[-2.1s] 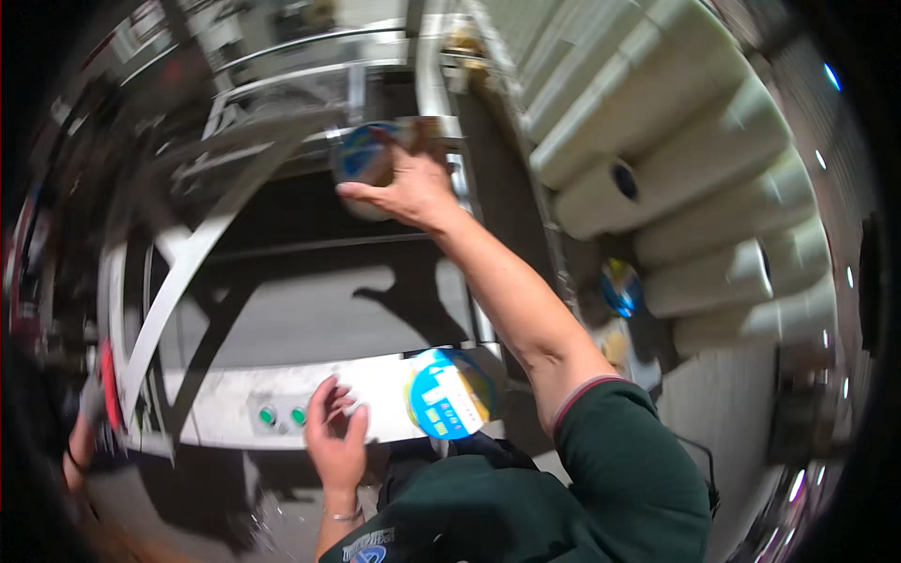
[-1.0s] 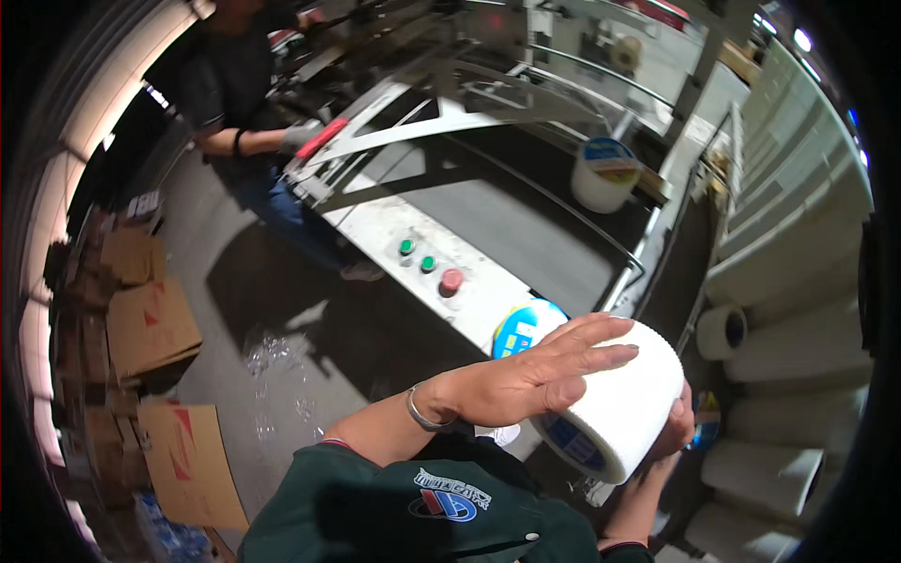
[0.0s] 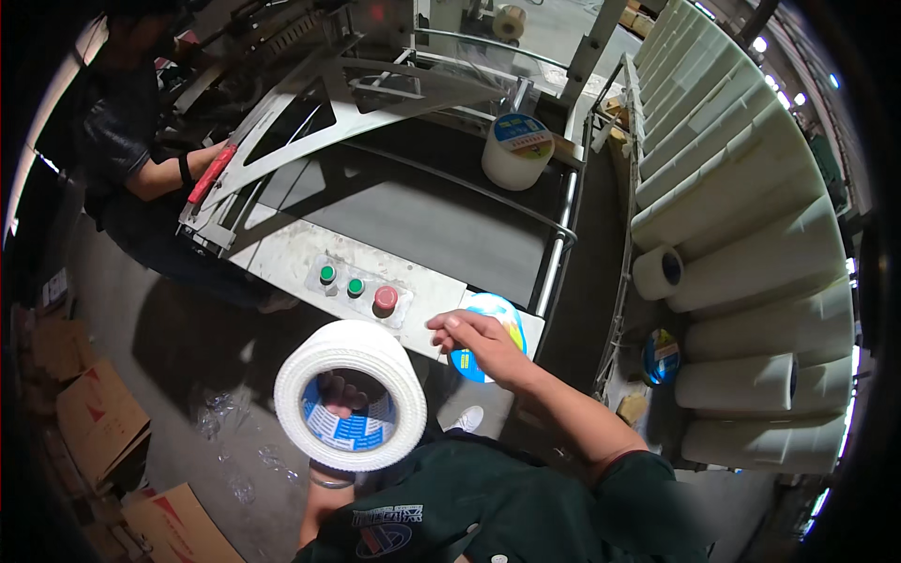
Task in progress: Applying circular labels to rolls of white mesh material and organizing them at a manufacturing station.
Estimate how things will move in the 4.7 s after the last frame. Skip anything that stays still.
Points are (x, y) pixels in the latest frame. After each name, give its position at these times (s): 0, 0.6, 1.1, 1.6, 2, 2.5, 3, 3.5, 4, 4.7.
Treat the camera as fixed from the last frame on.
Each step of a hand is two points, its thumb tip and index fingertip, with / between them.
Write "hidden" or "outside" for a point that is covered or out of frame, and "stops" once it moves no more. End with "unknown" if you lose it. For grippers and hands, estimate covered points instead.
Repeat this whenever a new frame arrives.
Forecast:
white mesh roll with blue-yellow label: (517, 151) (517, 151) (517, 151) (517, 151) (517, 151) (517, 151) (517, 151) (517, 151) (517, 150) (511, 226)
white mesh roll: (351, 396) (375, 365) (391, 378) (398, 417) (401, 387) (391, 374) (658, 429) (665, 434) stops
left hand: (286, 399)/(335, 377) (297, 356)/(339, 350) (308, 379)/(339, 378) (317, 436)/(354, 437) (305, 381)/(353, 392) (356, 316)/(400, 329) (539, 421)/(542, 417) (477, 398)/(478, 390) (345, 336)/(350, 328) (325, 335)/(332, 328)
right hand: (442, 323)/(423, 330) (457, 295)/(451, 298) (477, 319)/(469, 321) (503, 362)/(492, 364) (446, 360)/(417, 354) (468, 346)/(423, 337) (692, 460)/(680, 441) (672, 388)/(696, 389) (486, 152)/(530, 119) (481, 244)/(515, 194)

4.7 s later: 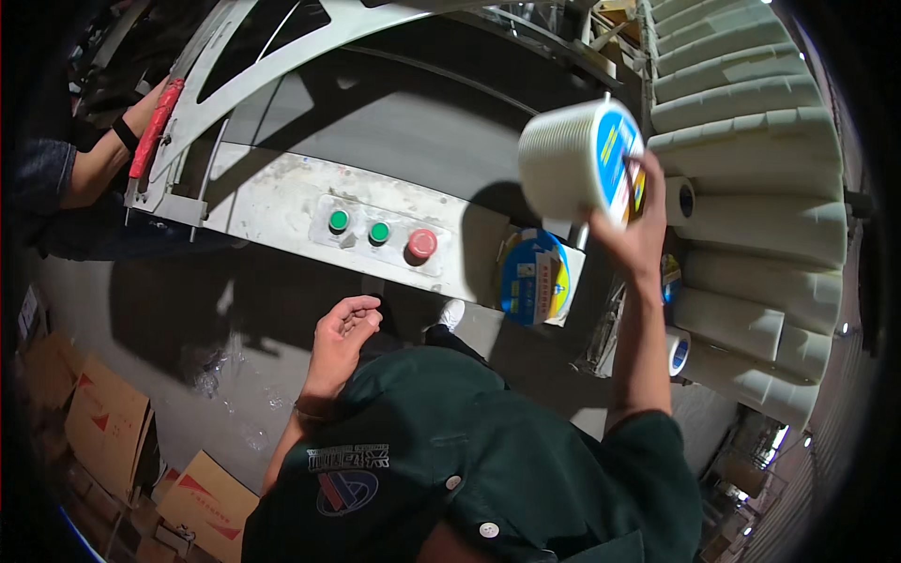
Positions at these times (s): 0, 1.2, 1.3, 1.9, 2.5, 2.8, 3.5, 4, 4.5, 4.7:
white mesh roll with blue-yellow label: (580, 163) (569, 276) (569, 276) (569, 276) (569, 276) (569, 276) (569, 276) (569, 276) (563, 279) (560, 279)
left hand: (372, 318)/(374, 303) (261, 295)/(263, 277) (246, 291)/(249, 273) (179, 238)/(188, 226) (248, 294)/(258, 295) (304, 320)/(307, 324) (503, 407)/(497, 408) (558, 406)/(554, 399) (552, 368)/(547, 347) (538, 365)/(532, 347)
right hand: (586, 208)/(627, 152) (373, 332)/(367, 273) (343, 327)/(334, 271) (242, 255)/(243, 218) (281, 241)/(282, 210) (337, 221)/(339, 193) outside (706, 488)/(715, 473) (568, 385)/(603, 334) (557, 377)/(596, 332)

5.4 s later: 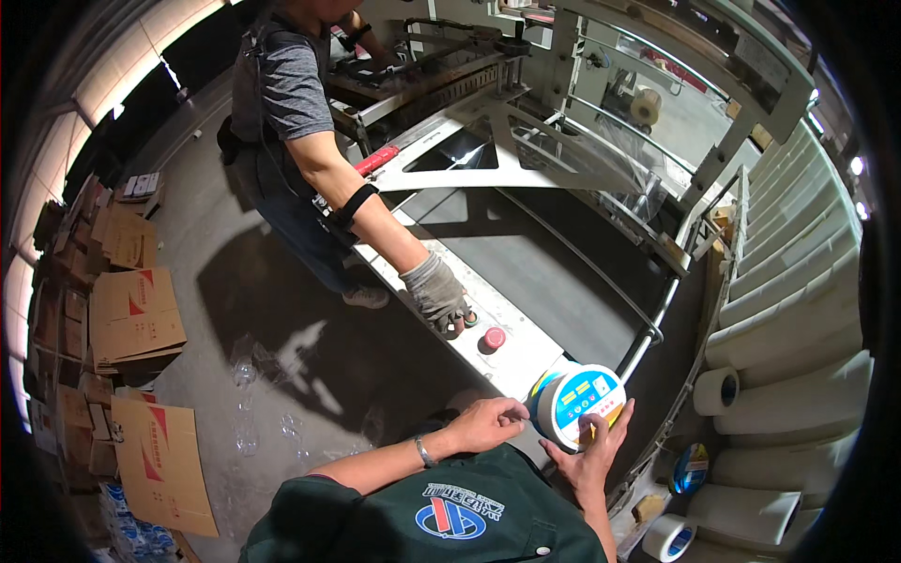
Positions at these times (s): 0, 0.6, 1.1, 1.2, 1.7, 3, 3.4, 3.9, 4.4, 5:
white mesh roll with blue-yellow label: (581, 405) (581, 406) (581, 406) (581, 406) (580, 406) (583, 408) (581, 407) (586, 406) (645, 449) (637, 445)
left hand: (518, 426)/(519, 417) (514, 428)/(516, 419) (511, 429)/(513, 421) (509, 429)/(511, 420) (437, 419)/(440, 409) (432, 356)/(439, 349) (458, 368)/(462, 363) (502, 403)/(510, 393) (557, 446)/(591, 373) (558, 447)/(593, 388)
right hand: (541, 444)/(585, 420) (545, 447)/(583, 423) (541, 448)/(583, 424) (541, 449)/(584, 424) (553, 452)/(589, 430) (538, 428)/(597, 398) (543, 431)/(597, 397) (566, 433)/(615, 409) (647, 477)/(677, 459) (643, 477)/(672, 454)

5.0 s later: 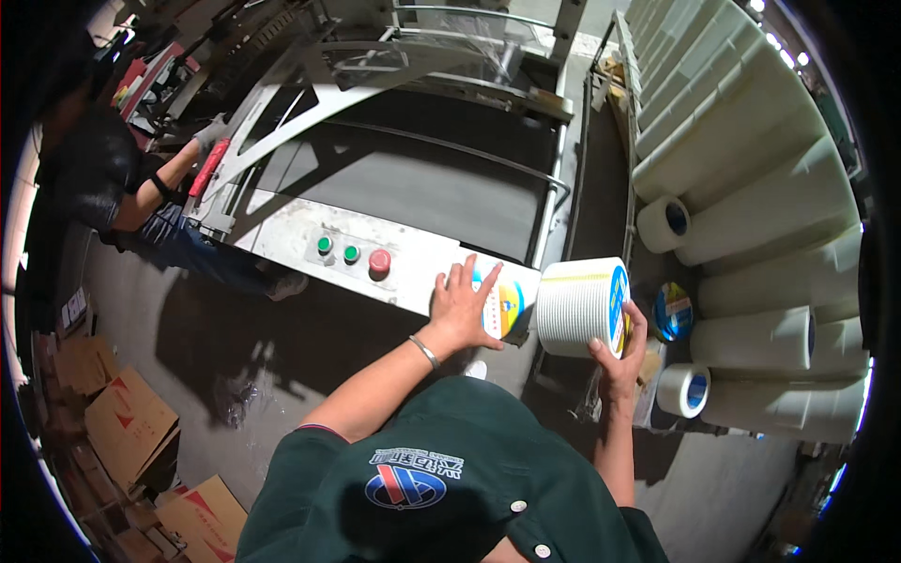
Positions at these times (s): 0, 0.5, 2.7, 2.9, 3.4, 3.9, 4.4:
white mesh roll with blue-yellow label: (583, 307) (512, 276) (473, 244) (478, 177) (470, 82) (422, 66) (445, 87)
left hand: (488, 343)/(492, 266) (472, 339)/(469, 277) (393, 339)/(398, 320) (394, 335)/(398, 316) (371, 320)/(375, 308) (361, 304)/(365, 296) (451, 348)/(452, 339)
right hand: (589, 344)/(618, 305) (535, 319)/(576, 280) (497, 289)/(545, 250) (500, 224)/(544, 190) (469, 101)/(502, 85) (439, 66)/(476, 58) (680, 345)/(700, 347)

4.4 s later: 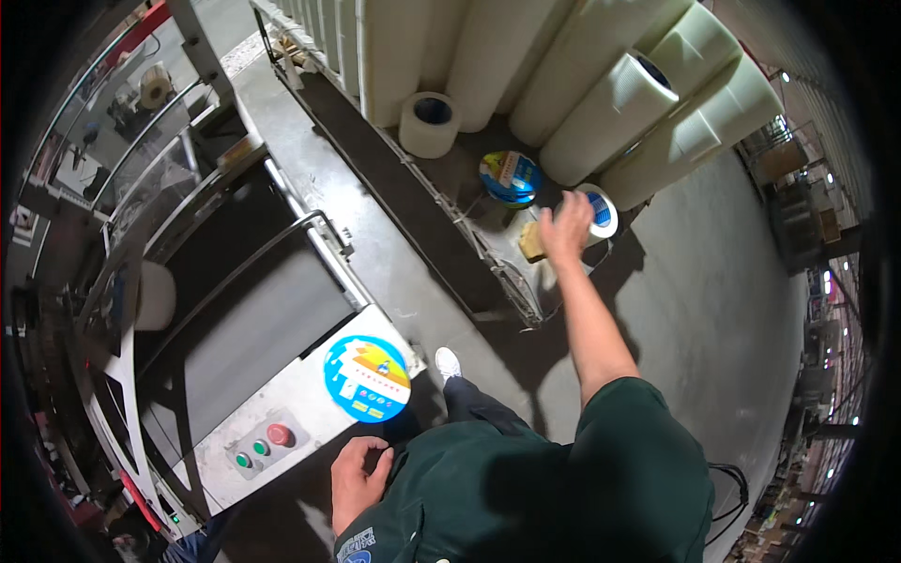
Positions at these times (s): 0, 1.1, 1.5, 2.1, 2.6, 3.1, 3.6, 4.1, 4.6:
white mesh roll: (594, 214) (352, 468) (356, 460) (352, 428) (313, 421) (201, 319) (166, 243) (157, 269) (157, 269)
white mesh roll: (429, 124) (429, 124) (429, 124) (429, 124) (429, 124) (429, 124) (429, 124) (429, 124) (444, 213)
round blue-yellow label: (367, 377) (362, 385) (354, 383) (337, 479) (276, 480) (151, 337) (144, 244) (136, 260) hidden
left hand: (381, 457)/(374, 449) (326, 541)/(348, 527) (325, 540)/(341, 521) (307, 509)/(316, 461) (265, 483)/(266, 436) (167, 439)/(185, 378) (185, 461)/(186, 420) (248, 451)/(258, 411) (386, 236)/(361, 215)
right hand: (542, 211)/(561, 195) (398, 414)/(372, 406) (399, 407)/(382, 405) (383, 490)/(360, 502) (344, 509)/(303, 501) (193, 373)/(173, 328) (165, 281)/(161, 230) (348, 126)/(365, 102) (485, 168)/(464, 173)

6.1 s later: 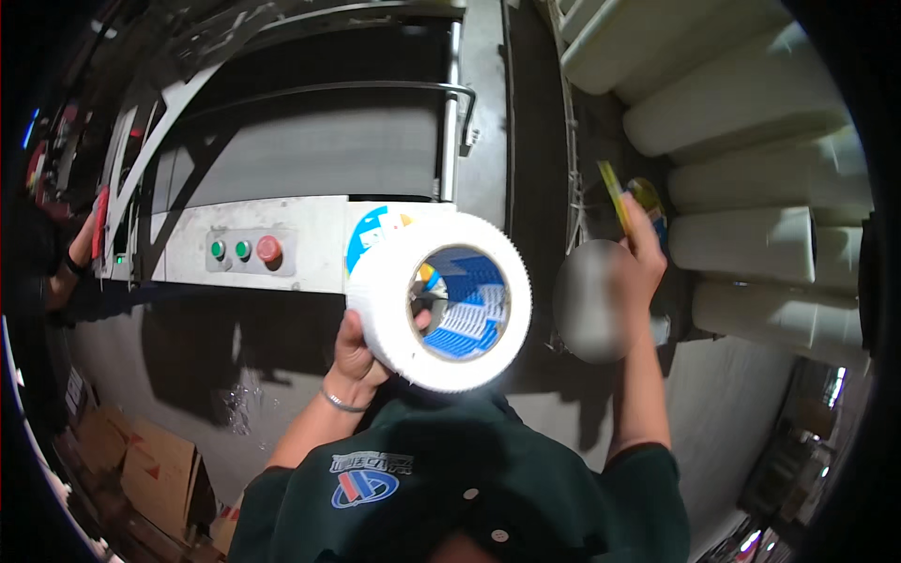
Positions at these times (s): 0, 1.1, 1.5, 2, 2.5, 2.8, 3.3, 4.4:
white mesh roll: (439, 300) (231, 106) (289, 15) (281, 15) (240, 50) (240, 50) (240, 50) hidden
white mesh roll: (790, 243) (790, 243) (790, 243) (790, 243) (794, 236) (794, 224) (504, 342) (419, 209)
round blue-yellow label: (615, 198) (271, 82) (361, 7) (322, 10) hidden hidden hidden hidden
round blue-yellow label: (648, 208) (648, 208) (648, 208) (648, 208) (648, 208) (648, 208) (648, 208) (499, 148)
left hand: (332, 311)/(392, 274) (157, 143)/(222, 113) (146, 163)/(200, 131) (150, 196)/(186, 165) (228, 204)/(265, 186) (532, 251)/(537, 220) (523, 324)/(531, 297) (282, 202)/(331, 180)
right hand: (629, 237)/(624, 198) (198, 125)/(202, 78) (276, 38)/(289, 2) (258, 16)/outside (827, 187)/(833, 208) (845, 263)/(843, 252) (640, 233)/(661, 215) (512, 220)/(503, 178)

